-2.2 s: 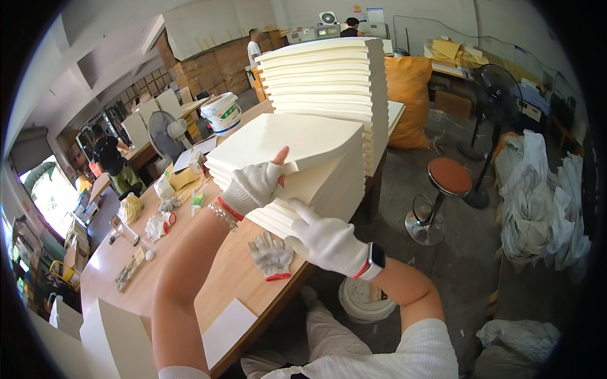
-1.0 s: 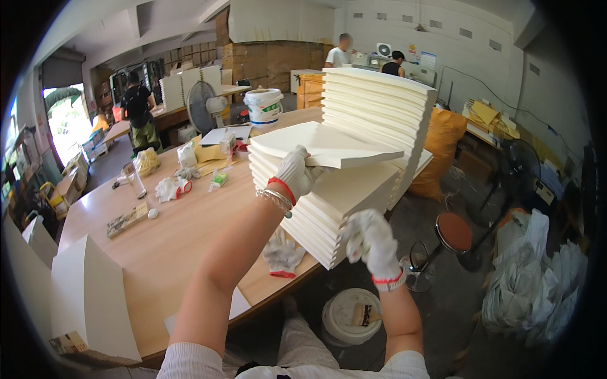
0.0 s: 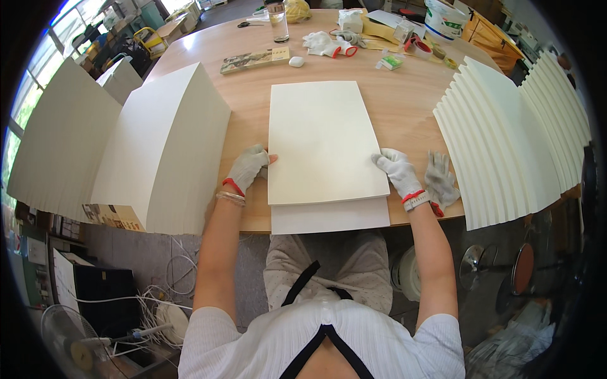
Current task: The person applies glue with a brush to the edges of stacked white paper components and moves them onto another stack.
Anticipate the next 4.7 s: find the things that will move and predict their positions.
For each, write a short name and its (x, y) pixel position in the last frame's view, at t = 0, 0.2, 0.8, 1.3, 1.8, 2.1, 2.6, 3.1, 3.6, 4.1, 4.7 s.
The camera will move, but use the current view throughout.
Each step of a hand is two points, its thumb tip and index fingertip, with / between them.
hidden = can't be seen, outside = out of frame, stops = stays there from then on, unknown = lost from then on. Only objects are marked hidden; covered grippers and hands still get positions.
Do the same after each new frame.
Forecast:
bundle of white paper sheets: (322, 140) (323, 140) (327, 141) (330, 141) (332, 139) (334, 138) (336, 134) (329, 126) (343, 131) (334, 130) (296, 139)
loose work glove with red cuff: (440, 180) (440, 180) (440, 180) (440, 180) (440, 180) (440, 180) (440, 180) (293, 213) (350, 206) (444, 192) (444, 192)
left hand: (275, 155)/(271, 157) (278, 155)/(274, 157) (274, 219)/(264, 195) (272, 220)/(263, 194) (290, 220)/(304, 193) (280, 194)/(276, 196) (304, 175)/(345, 166) (307, 181)/(354, 181) (295, 185)/(348, 189) (321, 198)/(316, 170) (284, 181)/(286, 182)
right hand: (373, 156)/(369, 156) (374, 155)/(371, 154) (372, 159)/(374, 164) (373, 158)/(379, 159) (376, 184)/(373, 186) (364, 189)/(370, 186) (367, 176)/(374, 164) (292, 217)/(293, 211) (345, 209)/(346, 206) (374, 148)/(380, 149) (355, 120)/(348, 113)

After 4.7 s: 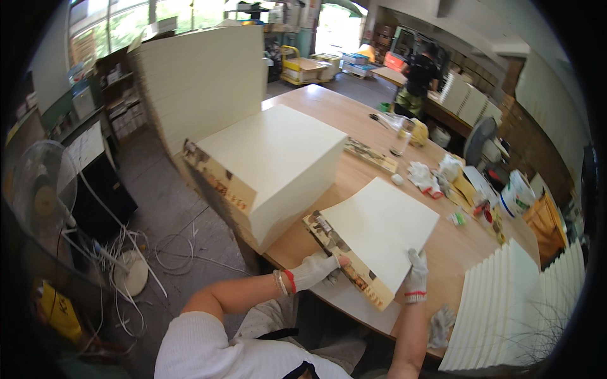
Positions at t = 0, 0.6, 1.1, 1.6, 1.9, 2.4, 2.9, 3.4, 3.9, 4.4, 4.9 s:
bundle of white paper sheets: (375, 237) (262, 152) (287, 145) stops
bundle of white paper sheets: (524, 303) (524, 303) (524, 303) (524, 303) (522, 315) (521, 313) (526, 309) (525, 307) (515, 294) (385, 255) (379, 252)
left hand: (346, 258)/(343, 260) (217, 166)/(186, 153) (198, 153)/(206, 149) (477, 337)/(495, 330) (499, 338)/(515, 341) (496, 338)/(538, 315) (505, 334)/(538, 303) (526, 304)/(517, 319) (504, 263)/(506, 266) (351, 239)/(361, 232) (344, 237)/(341, 236)
right hand: (413, 249)/(411, 241) (315, 147)/(325, 156) (351, 170)/(343, 172) (455, 352)/(459, 341) outside outside unknown

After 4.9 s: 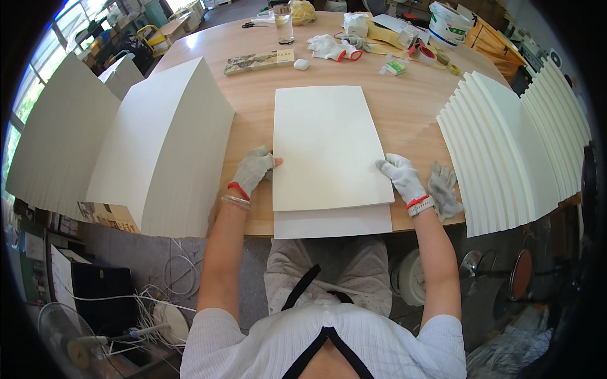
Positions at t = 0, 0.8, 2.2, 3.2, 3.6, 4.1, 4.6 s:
bundle of white paper sheets: (328, 147) (332, 147) (338, 147) (337, 132) (344, 139) (338, 143) (303, 147)
loose work glove with red cuff: (443, 189) (443, 189) (443, 189) (278, 226) (436, 190) (442, 190) (442, 190)
left hand: (280, 159)/(278, 159) (275, 225)/(267, 201) (286, 194)/(282, 194) (311, 189)/(358, 194) (304, 192)/(352, 191) (313, 202)/(323, 215) (286, 191)/(285, 191)
right hand: (377, 160)/(373, 161) (375, 161)/(376, 164) (367, 191)/(373, 189) (273, 223)/(268, 213) (425, 189)/(426, 178) (373, 152)/(367, 155) (365, 124)/(357, 116)

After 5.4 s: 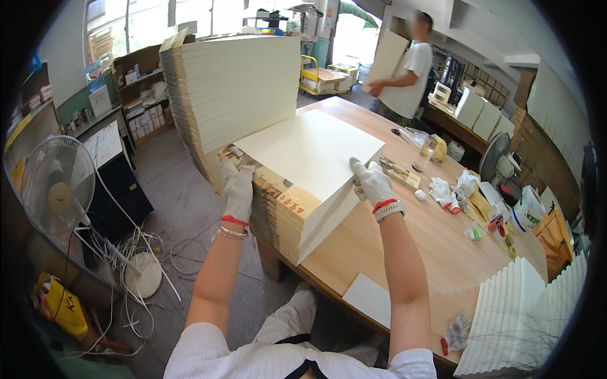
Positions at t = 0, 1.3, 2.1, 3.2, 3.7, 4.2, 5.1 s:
bundle of white paper sheets: (303, 156) (316, 152) stops
bundle of white paper sheets: (531, 308) (533, 330) (536, 324) (410, 265) stops
left hand: (250, 166)/(225, 154) (510, 334)/(521, 333) (526, 325)/(520, 333) (378, 251)/(383, 247) (369, 251)/(366, 249) (340, 284)/(348, 263) (336, 287)/(345, 268)
right hand: (352, 160)/(362, 174) (477, 361)/(479, 369) unknown

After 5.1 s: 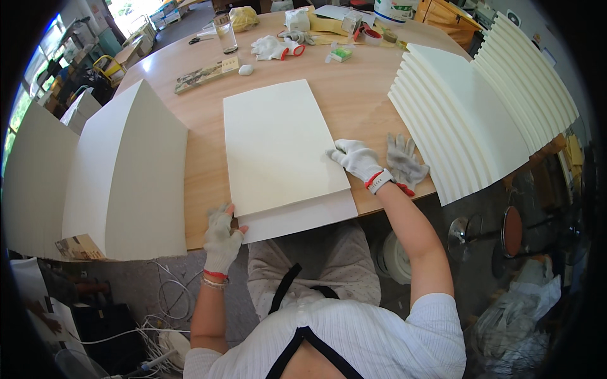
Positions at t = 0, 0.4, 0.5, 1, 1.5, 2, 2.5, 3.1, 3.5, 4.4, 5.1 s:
bundle of white paper sheets: (281, 145) (277, 148) (277, 148) (279, 143) (279, 144) (274, 138) (278, 134) (276, 137) (270, 143) (71, 183) (82, 174)
loose work glove with red cuff: (405, 163) (405, 163) (405, 163) (405, 163) (405, 163) (405, 163) (247, 229) (410, 170) stops
left hand: (241, 230)/(229, 207) (265, 237)/(260, 193) (266, 240)/(264, 192) (248, 213)/(247, 200) (246, 199)/(240, 202) (267, 189)/(308, 180) (272, 191)/(316, 176) (265, 192)/(304, 181) (267, 203)/(283, 209) (74, 238)/(54, 237) (67, 244)/(68, 233)
right hand: (326, 152)/(337, 154) (326, 176)/(331, 177) (328, 177)/(330, 177) (334, 179)/(329, 177) (324, 181)/(330, 178) (360, 151)/(364, 136) (241, 231)/(239, 221) (365, 155)/(366, 140) (322, 142)/(320, 147) (151, 86)/(151, 89) (159, 129)/(155, 125)

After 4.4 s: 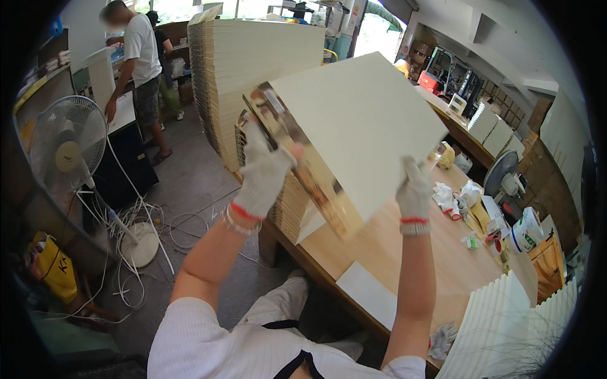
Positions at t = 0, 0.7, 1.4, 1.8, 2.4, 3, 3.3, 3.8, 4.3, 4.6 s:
bundle of white paper sheets: (349, 137) (360, 147) stops
bundle of white paper sheets: (517, 317) (517, 317) (517, 317) (507, 339) (507, 338) (512, 338) (510, 335) (509, 326) (433, 273) (395, 259)
left hand: (300, 147)/(270, 115) (246, 123)/(251, 120) (480, 355)/(500, 353) (481, 350)/(515, 345) (480, 354)/(519, 342) (489, 350)/(523, 334) (487, 344)/(493, 331) (503, 314)/(501, 317) (407, 250)/(415, 246) (367, 241)/(370, 238)
right hand: (408, 158)/(404, 157) (381, 178)/(376, 170) (437, 377)/(448, 364) outside/(456, 377) outside outside outside outside (463, 318)/(454, 309) (418, 291)/(414, 290)

